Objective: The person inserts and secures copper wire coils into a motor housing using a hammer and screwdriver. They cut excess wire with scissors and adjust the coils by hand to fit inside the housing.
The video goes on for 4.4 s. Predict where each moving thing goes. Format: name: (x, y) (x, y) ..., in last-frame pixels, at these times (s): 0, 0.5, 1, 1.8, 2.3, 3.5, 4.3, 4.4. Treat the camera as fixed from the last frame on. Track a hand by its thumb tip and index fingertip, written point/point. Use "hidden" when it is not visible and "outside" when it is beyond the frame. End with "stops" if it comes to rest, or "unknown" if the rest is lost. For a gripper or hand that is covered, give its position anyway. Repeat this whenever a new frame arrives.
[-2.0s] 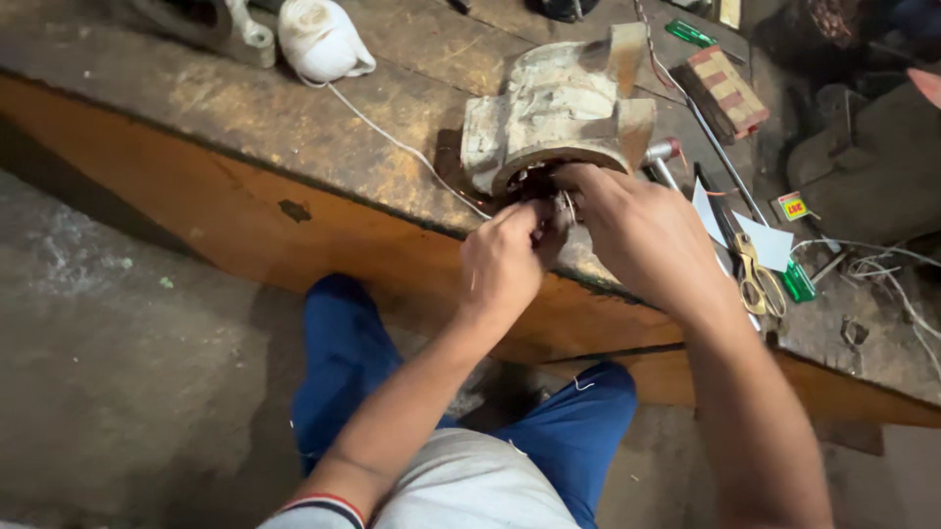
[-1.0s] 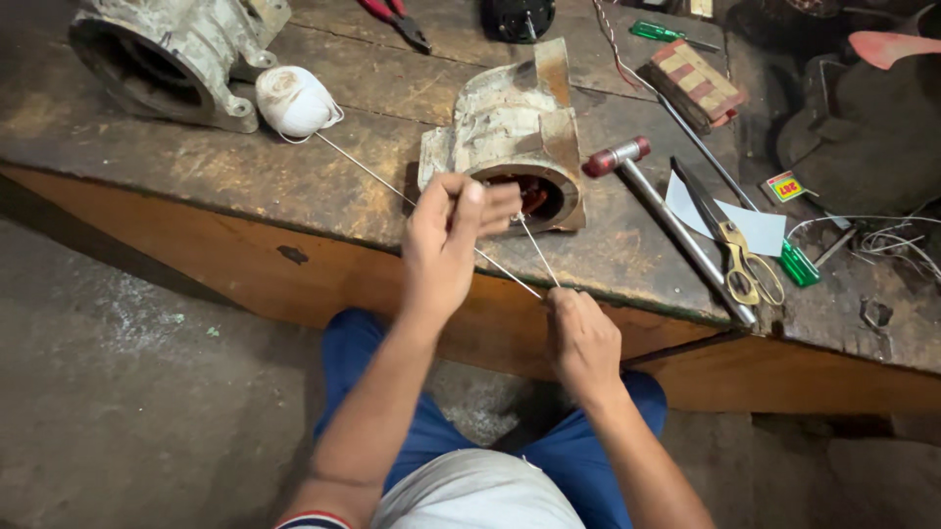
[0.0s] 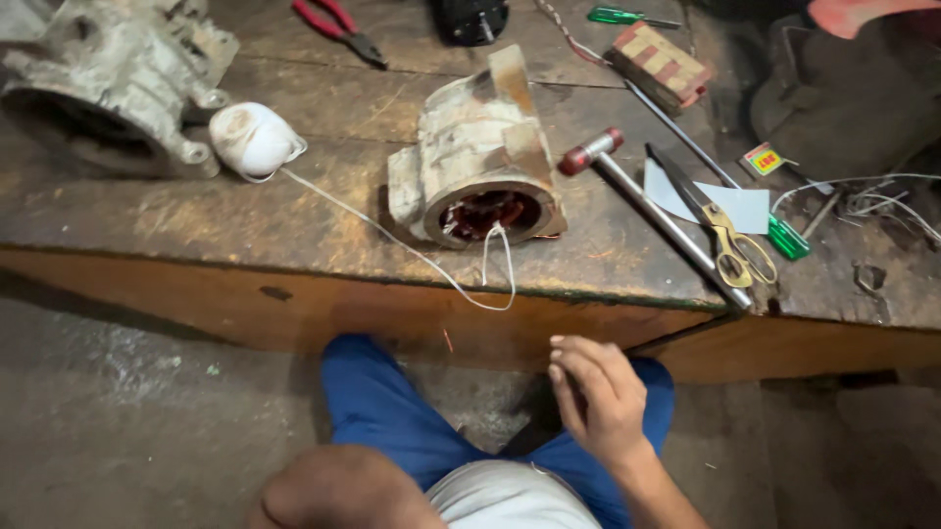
white string trailing from a ball: (412, 250) (350, 237) (353, 235) (361, 241) (355, 245) (339, 251) (342, 256) (349, 249)
left hand: (479, 278)/(456, 252) (473, 244)/(466, 229) (469, 224)/(455, 226) (476, 305)/(465, 292) (476, 298)/(468, 289) (458, 277)/(461, 267) (486, 270)/(499, 248) (483, 271)/(487, 252)
right hand: (553, 364)/(559, 355) (505, 272)/(513, 264) (511, 276)/(518, 268) (497, 286)/(487, 266) (493, 274)/(489, 253) (539, 209)/(533, 192) (544, 297)/(539, 276) (638, 274)/(650, 248)

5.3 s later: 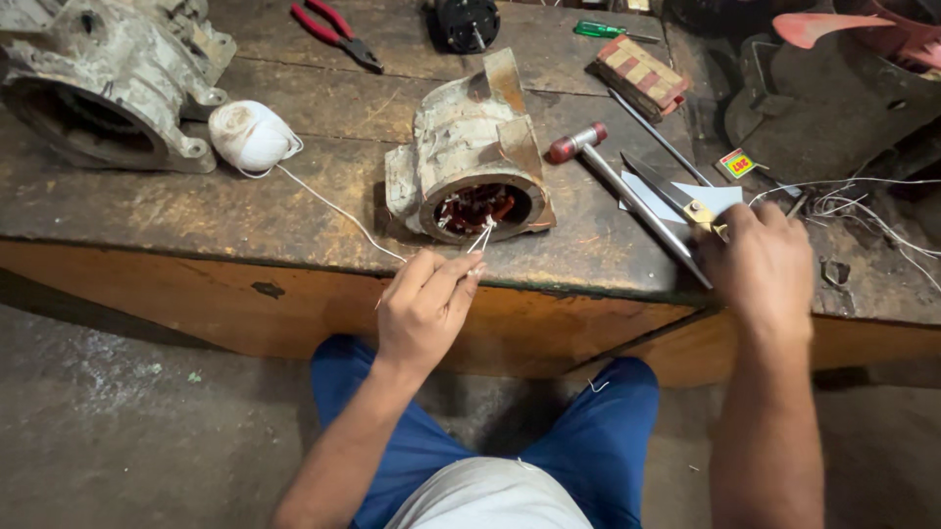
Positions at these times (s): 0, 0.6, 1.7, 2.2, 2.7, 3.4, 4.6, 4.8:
brass-handled scissors: (700, 216) (730, 236) (509, 309) (511, 302) (685, 308) (705, 208) stops
red-tipped mallet with steel handle: (622, 191) (622, 191) (622, 191) (622, 191) (622, 191) (608, 191) (543, 271) (551, 330)
white string trailing from a ball: (365, 232) (370, 225) (363, 227) (361, 222) (361, 259) (230, 249) stops
left hand: (477, 273)/(476, 256) (461, 266)/(457, 259) (458, 252)/(463, 244) (452, 246)/(452, 250) (319, 382)/(317, 385) (434, 105)/(419, 82) (457, 136)/(473, 123) (452, 137)/(467, 134)
right hand: (696, 229)/(724, 226) (750, 278)/(764, 274) (551, 339)/(523, 360) (553, 335)/(529, 357) (663, 369)/(668, 358) (636, 223)/(653, 216) (588, 330)/(581, 294) (611, 338)/(579, 311)

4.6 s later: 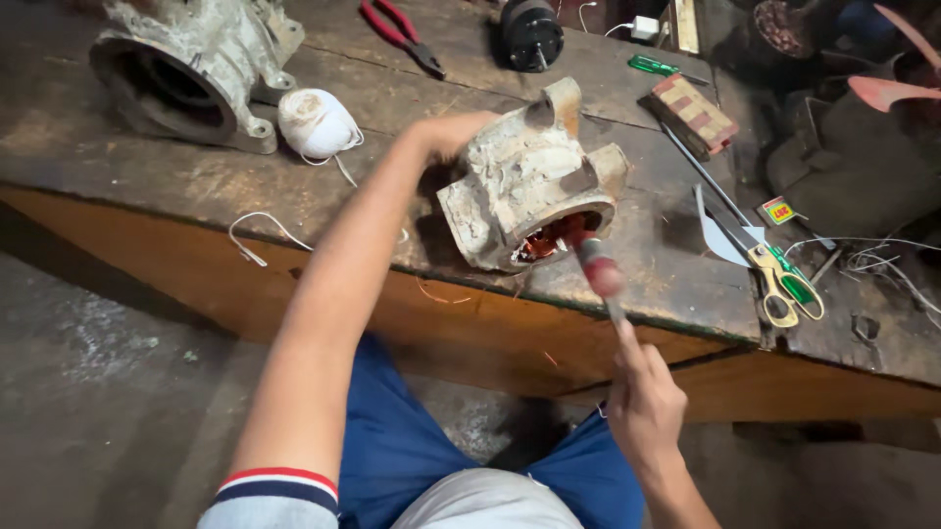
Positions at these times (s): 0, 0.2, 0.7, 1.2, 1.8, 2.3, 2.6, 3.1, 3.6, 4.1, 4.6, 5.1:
red-tipped mallet with steel handle: (612, 301) (623, 362) (612, 263) (598, 298) (603, 303) (609, 282) (615, 283) (598, 285) (580, 297) (608, 323) (635, 292) (748, 385)
left hand: (515, 153)/(530, 142) (505, 153)/(518, 151) (513, 150)/(529, 146) (512, 149)/(526, 152) (510, 147)/(524, 150) (509, 131)/(526, 142) (508, 138)/(524, 146) (503, 121)/(523, 140) (512, 142)/(525, 142) (510, 149)/(526, 149) (509, 120)/(531, 125) (495, 117)/(516, 126)
right hand: (621, 362)/(621, 327) (646, 375)/(623, 343) (678, 305)/(626, 278) (698, 287)/(615, 289) (618, 359)/(615, 316) (592, 345)/(609, 305) (593, 345)/(618, 307) (579, 347)/(593, 311) (590, 370)/(590, 323) (620, 340)/(613, 337) (674, 363)/(654, 324) (710, 433)/(740, 410)

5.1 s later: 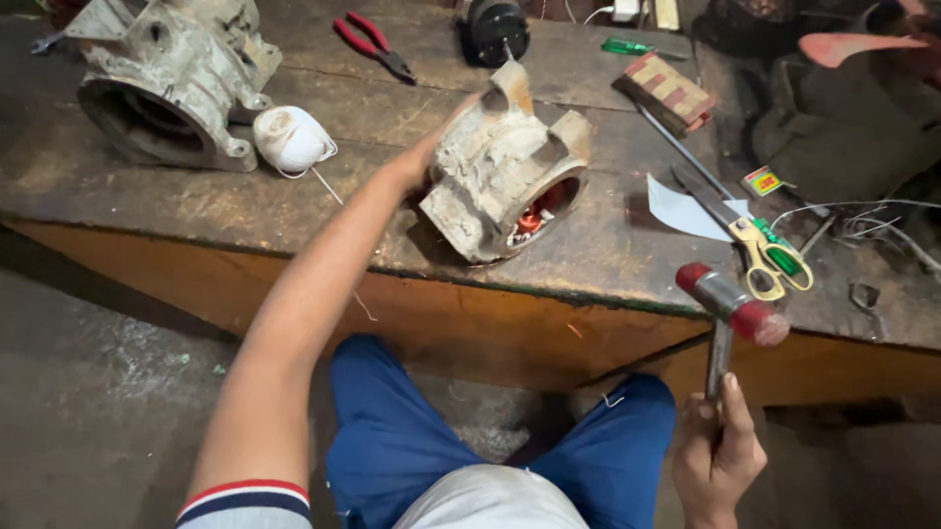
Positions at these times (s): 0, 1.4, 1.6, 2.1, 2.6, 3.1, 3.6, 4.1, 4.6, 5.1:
pale metal motor housing with copper windings: (504, 169) (545, 188) (543, 187) (546, 183) (546, 182) (543, 188) (544, 191) (541, 185) (533, 182) (496, 171)
red-tipped mallet with steel handle: (719, 353) (658, 331) (603, 300) (604, 307) (588, 300) (615, 308) (536, 303) (567, 302) (563, 299) (718, 386)
left hand: (465, 121)/(488, 127) (520, 244)/(476, 234) (514, 241)/(477, 226) (512, 245)/(480, 226) (517, 243)/(480, 228) (524, 260)/(473, 229) (519, 261)/(471, 220) (511, 256)/(467, 219) (512, 250)/(463, 219) (428, 161)/(394, 148)
right hand: (705, 409)/(729, 382) (623, 376)/(645, 348) (623, 377)/(629, 335) (619, 357)/(618, 317) (596, 360)/(603, 325) (579, 364)/(606, 331) (531, 360)/(545, 322) (542, 356)/(565, 318) (582, 371)/(581, 326) (690, 441)/(723, 410)

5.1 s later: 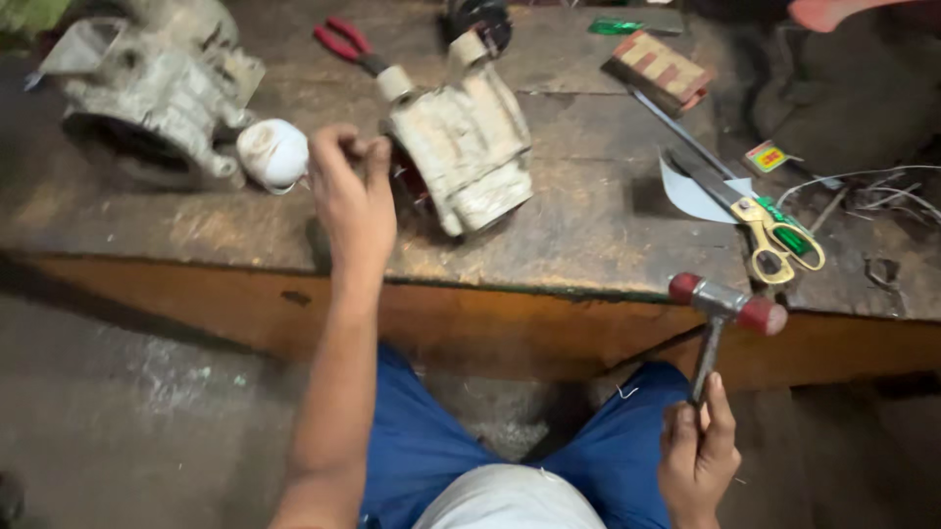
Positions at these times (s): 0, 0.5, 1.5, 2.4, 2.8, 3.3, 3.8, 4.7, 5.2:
pale metal motor housing with copper windings: (459, 147) (455, 168) (440, 179) (456, 182) (455, 182) (454, 180) (455, 180) (435, 180) (435, 180)
red-tipped mallet with steel handle: (707, 353) (677, 374) (689, 196) (680, 189) stops
tied copper wire coil: hidden hidden hidden hidden hidden (3, 175) (3, 175) outside outside
tied copper wire coil: hidden hidden hidden hidden hidden (1, 162) (1, 162) outside outside
left hand: (385, 143)/(351, 133) (415, 139)/(397, 111) (389, 135)/(414, 118) (419, 148)/(438, 154) (421, 152)/(439, 156) (424, 140)/(439, 152) (420, 138)/(440, 152) (38, 176)/(6, 165) (33, 190)/outside
right hand: (682, 410)/(715, 376) (669, 425)/(692, 396) (699, 274)/(695, 244) (509, 249)/(490, 230) (477, 247)/(484, 227) (533, 238)/(504, 210) (508, 245)/(502, 212) (636, 358)/(649, 348) (640, 361)/(649, 369)

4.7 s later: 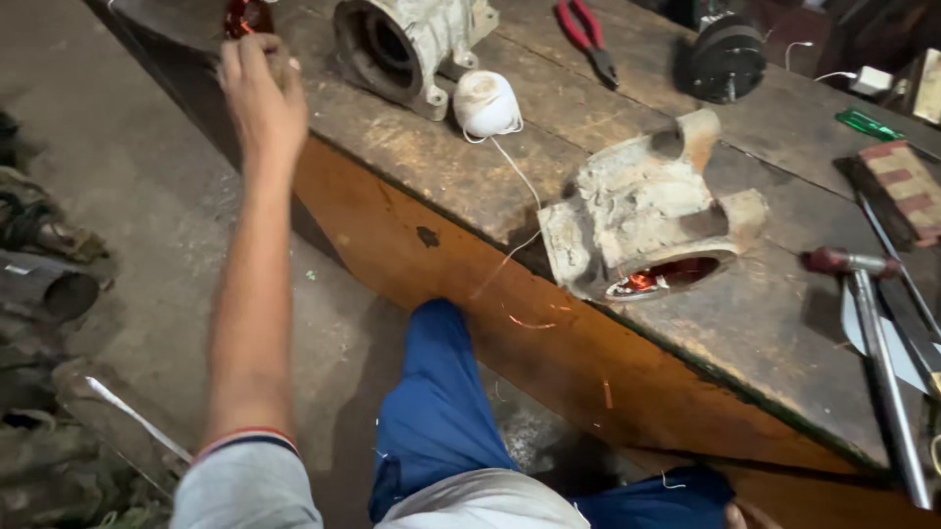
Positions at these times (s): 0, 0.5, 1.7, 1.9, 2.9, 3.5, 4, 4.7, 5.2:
tied copper wire coil: (247, 21) (239, 33) outside outside (762, 294) (770, 276) (774, 281) (785, 285) (785, 285)
tied copper wire coil: (251, 15) (242, 25) outside outside (775, 287) (789, 269) (826, 247) (772, 510) outside
left hand: (290, 62)/(273, 44) (263, 67)/(239, 48) (577, 491)/(582, 484) (648, 497)/(654, 495) (547, 524)/(586, 488) (745, 519)/(761, 498) (773, 408)/(791, 381) (763, 465)/(783, 408) (684, 489)/(709, 507)
right hand: (724, 469)/(743, 467) (718, 472)/(724, 484) outside outside (786, 370)/(772, 307) (776, 327)/(788, 308) (874, 280)/(878, 266) outside outside

